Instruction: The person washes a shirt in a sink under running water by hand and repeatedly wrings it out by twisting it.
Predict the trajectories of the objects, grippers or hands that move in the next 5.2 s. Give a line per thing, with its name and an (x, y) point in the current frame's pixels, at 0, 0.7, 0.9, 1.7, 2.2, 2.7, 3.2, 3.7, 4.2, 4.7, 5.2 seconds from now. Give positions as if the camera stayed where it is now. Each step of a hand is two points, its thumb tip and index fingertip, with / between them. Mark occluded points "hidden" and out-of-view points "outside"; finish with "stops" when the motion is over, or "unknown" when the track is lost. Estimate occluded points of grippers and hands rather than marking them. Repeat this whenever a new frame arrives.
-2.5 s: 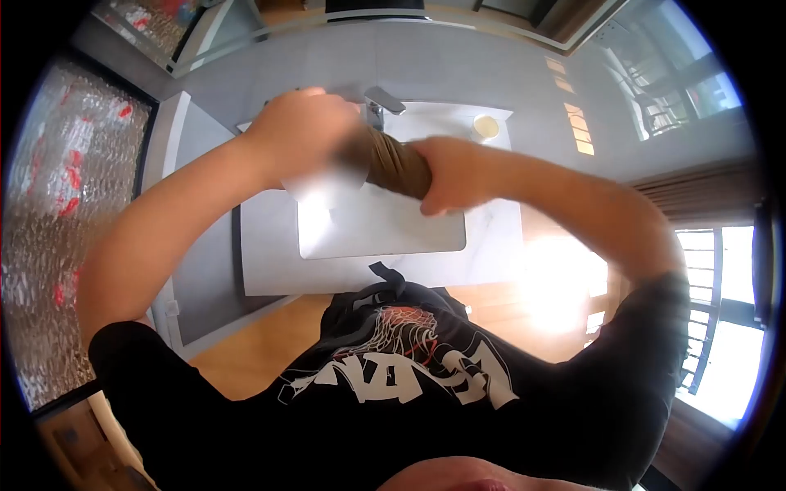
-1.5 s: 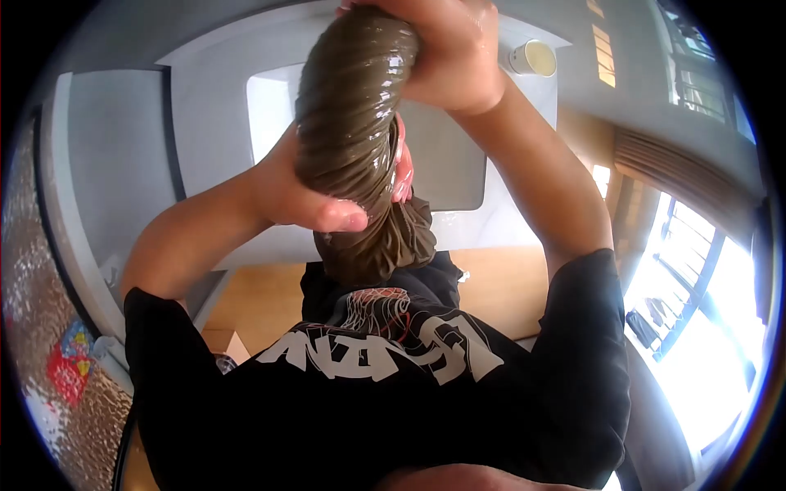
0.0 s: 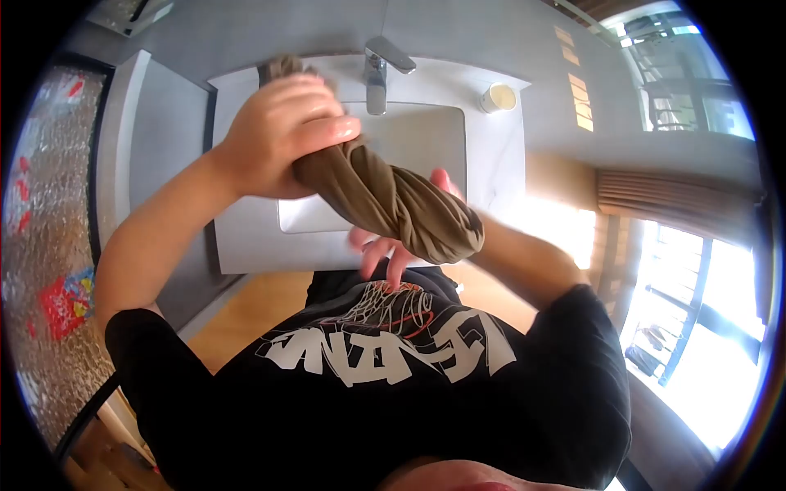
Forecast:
olive-brown shirt: (368, 187) (344, 119) (339, 101) (310, 89) (329, 157) (247, 220) (209, 206) (229, 177) (235, 212) (343, 171) (463, 222)
left hand: (331, 158)/(348, 132) (311, 157)/(324, 115) (336, 154)/(355, 106) (347, 104)/(345, 82) (261, 188)/(298, 97) (202, 273)/(213, 185) (193, 255)/(188, 193) (207, 228)/(213, 152) (249, 244)/(237, 181) (353, 204)/(333, 157) (454, 259)/(457, 202)
right hand: (442, 154)/(355, 208) (432, 117)/(410, 93) (422, 46)/(410, 12) (361, 161)/(381, 107) (436, 129)/(413, 134) (404, 187)/(395, 177) (379, 166)/(376, 157) (401, 168)/(405, 164) (411, 150)/(412, 152) (337, 200)/(352, 149) (487, 240)/(494, 202)

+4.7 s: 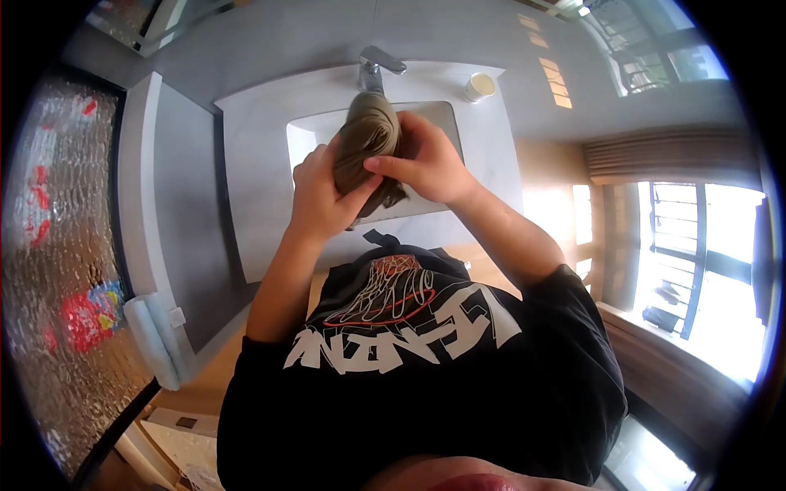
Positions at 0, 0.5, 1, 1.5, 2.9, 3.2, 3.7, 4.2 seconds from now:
olive-brown shirt: (367, 147) (472, 159) (647, 221) (679, 255) (646, 163) (568, 125) (491, 151) (496, 160)
left hand: (377, 176)/(356, 139) (471, 192)/(465, 145) (639, 163)/(636, 153) (657, 70)/(672, 92) outside/(449, 2) (262, 16)/(295, 16) (211, 78)/(220, 84) (299, 179)/(306, 144)
right hand: (369, 165)/(372, 130) (493, 166)/(491, 145) (715, 239)/(712, 225) (715, 345)/(717, 334) unknown

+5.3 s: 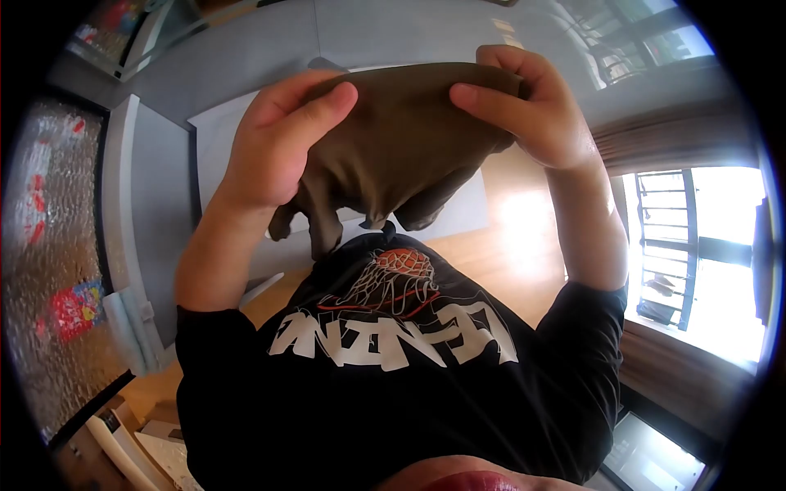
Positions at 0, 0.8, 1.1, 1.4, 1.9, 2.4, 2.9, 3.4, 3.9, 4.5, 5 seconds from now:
olive-brown shirt: (393, 141) (369, 164) (362, 170) (360, 172) (367, 134) (350, 75) (335, 107) (296, 209) (257, 214) (242, 220) (245, 220)
left hand: (346, 94)/(365, 87) (310, 106)/(329, 103) (289, 124)/(305, 129) (289, 132)/(299, 139) (297, 151)/(296, 125) (219, 91)/(223, 84) (252, 104)/(268, 91) (271, 216)/(258, 196) (232, 238)/(222, 215) (200, 249)/(198, 233) (202, 247)/(200, 232)
right hand: (452, 99)/(468, 104) (410, 112)/(418, 131) (420, 127)/(427, 138) (410, 120)/(414, 129) (429, 88)/(438, 77) (471, 24)/(488, 23) (378, 40)/(371, 53) (373, 158)/(369, 166) (355, 179)/(346, 165) (351, 176)/(339, 159) (344, 175)/(335, 157)

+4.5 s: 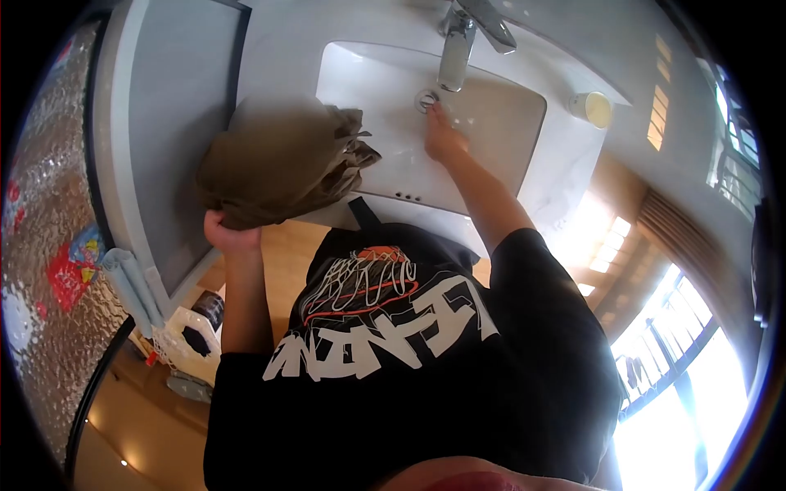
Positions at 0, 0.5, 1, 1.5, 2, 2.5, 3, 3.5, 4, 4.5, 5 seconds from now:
olive-brown shirt: (282, 162) (286, 165) (336, 144) (435, 117) stops
left hand: (220, 206)/(222, 174) (223, 207)/(224, 174) (295, 169)/(310, 135) (328, 166)/(320, 149) (349, 184)/(350, 169) (358, 202)/(362, 185) (362, 200)/(360, 183) (373, 187)/(356, 185) (377, 174)/(355, 172) (361, 166)/(347, 161) (366, 156)/(350, 137)
right hand: (438, 139)/(433, 108) (430, 133)/(429, 104) (442, 107)/(441, 97) (512, 18)/(492, 47) (466, 155)/(474, 165) (450, 215)/(463, 212) (453, 215)/(464, 214) (460, 223)/(463, 211) (456, 214)/(464, 208) (454, 202)/(461, 197) (470, 200)/(476, 187)

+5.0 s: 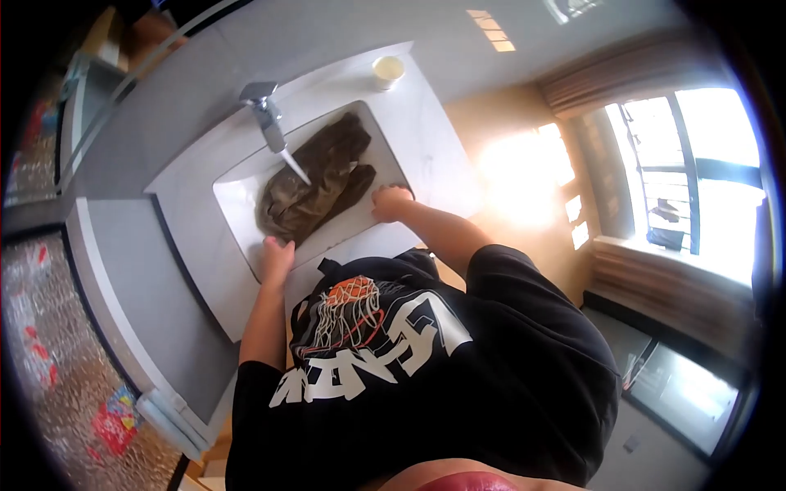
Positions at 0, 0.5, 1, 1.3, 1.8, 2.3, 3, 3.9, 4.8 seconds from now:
olive-brown shirt: (316, 180) (312, 192) (310, 196) (307, 187) (315, 187) (312, 196) (306, 180) (288, 179) (276, 125)
left hand: (291, 242)/(273, 238) (285, 212)/(267, 204) (277, 192)/(263, 188) (292, 219)/(274, 203) (310, 204)/(296, 173) (307, 219)/(292, 189) (292, 194)/(282, 169) (241, 175)/(229, 173) (251, 175)/(242, 151)
right hand: (379, 209)/(378, 198) (329, 170)/(324, 146) (331, 168)/(333, 160) (311, 178)/(316, 155) (322, 192)/(306, 162) (334, 207)/(317, 174) (315, 183)/(307, 164) (283, 170)/(290, 142) (198, 14)/outside

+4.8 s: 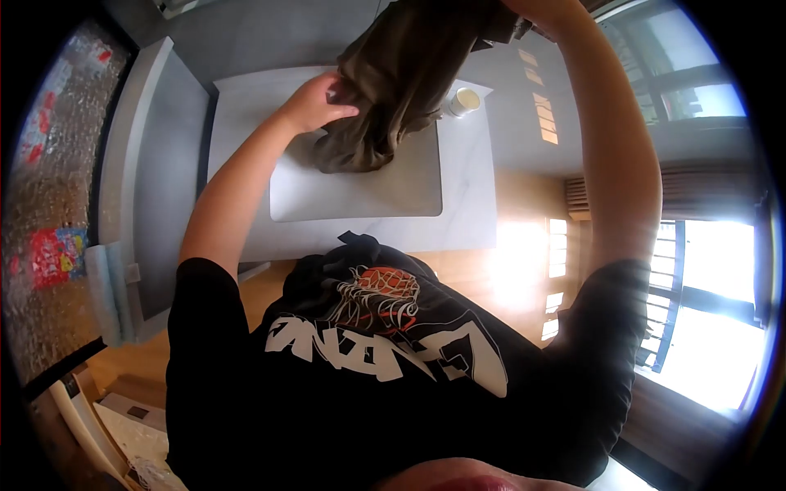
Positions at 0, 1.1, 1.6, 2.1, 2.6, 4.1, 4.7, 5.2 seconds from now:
olive-brown shirt: (399, 76) (381, 91) (347, 152) (355, 148) (344, 154) (347, 139) (345, 153) (347, 142)
left hand: (354, 100)/(353, 82) (321, 112)/(320, 94) (343, 178)/(316, 145) (346, 161)/(339, 155) (353, 180)/(360, 141) (344, 161)/(349, 128) (342, 174)/(350, 145) (346, 174)/(347, 134)
right hand: outside (508, 40)/(506, 42) (371, 155)/(389, 123) (365, 156)/(368, 146) (364, 185)/(365, 154) (367, 164)/(368, 137) (366, 159)/(362, 147) (366, 167)/(358, 139)

